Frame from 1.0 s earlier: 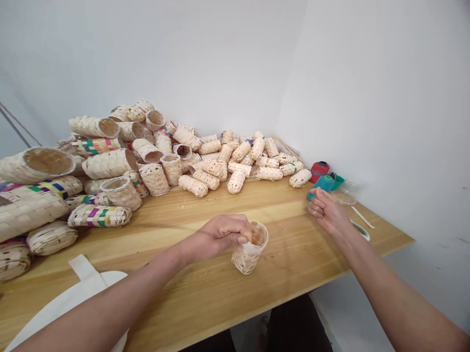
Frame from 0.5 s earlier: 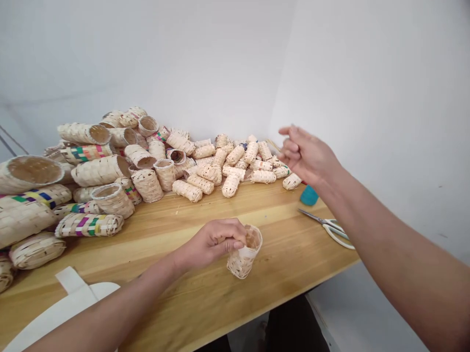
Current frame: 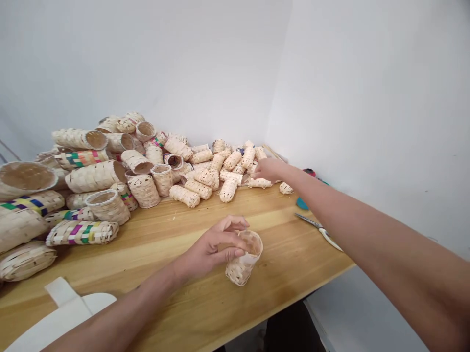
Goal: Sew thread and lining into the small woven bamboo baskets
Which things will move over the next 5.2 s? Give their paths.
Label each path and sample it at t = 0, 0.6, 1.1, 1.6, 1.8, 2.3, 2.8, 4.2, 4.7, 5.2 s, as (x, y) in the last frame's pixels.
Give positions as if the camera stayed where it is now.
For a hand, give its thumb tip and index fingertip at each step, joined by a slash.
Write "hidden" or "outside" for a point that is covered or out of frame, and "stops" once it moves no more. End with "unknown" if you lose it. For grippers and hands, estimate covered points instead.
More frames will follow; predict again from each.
small woven bamboo basket with white rim: (244, 259) (244, 253) (243, 245) (244, 247) (243, 247) (243, 250) (244, 247) (212, 215) (215, 216) (227, 226)
left hand: (244, 253)/(251, 256) (250, 260)/(251, 242) (251, 264)/(254, 227) (250, 264)/(256, 226) (250, 264)/(256, 226) (249, 267)/(259, 227) (249, 263)/(255, 224) (221, 220)/(209, 192) (216, 219)/(208, 191) (233, 233)/(228, 205)
right hand: (247, 173)/(253, 173) (281, 218)/(269, 217) (260, 244)/(262, 254) (258, 246)/(260, 256) (255, 246)/(258, 258) (252, 249)/(257, 262) (258, 243)/(261, 248) unknown

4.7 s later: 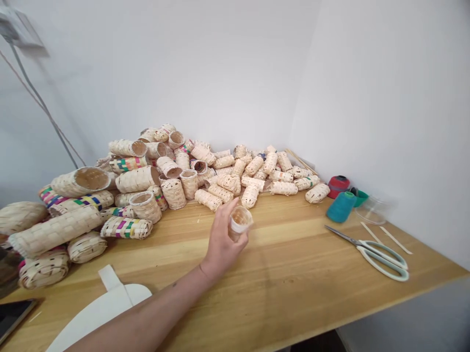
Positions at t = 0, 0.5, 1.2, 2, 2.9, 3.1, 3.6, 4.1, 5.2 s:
small woven bamboo basket with white rim: (239, 223) (252, 234) (260, 253) (264, 240) (267, 243) (272, 244) (268, 258) stops
thin sewing thread: hidden hidden (273, 251) (273, 254) hidden hidden (371, 203) (282, 262) (302, 203)
left hand: (241, 226)/(234, 198) (259, 242)/(253, 212) (259, 245)/(268, 244) (262, 249)/(267, 251) (268, 256)/(271, 258) (270, 255)/(275, 265) (265, 248)/(264, 257) stops

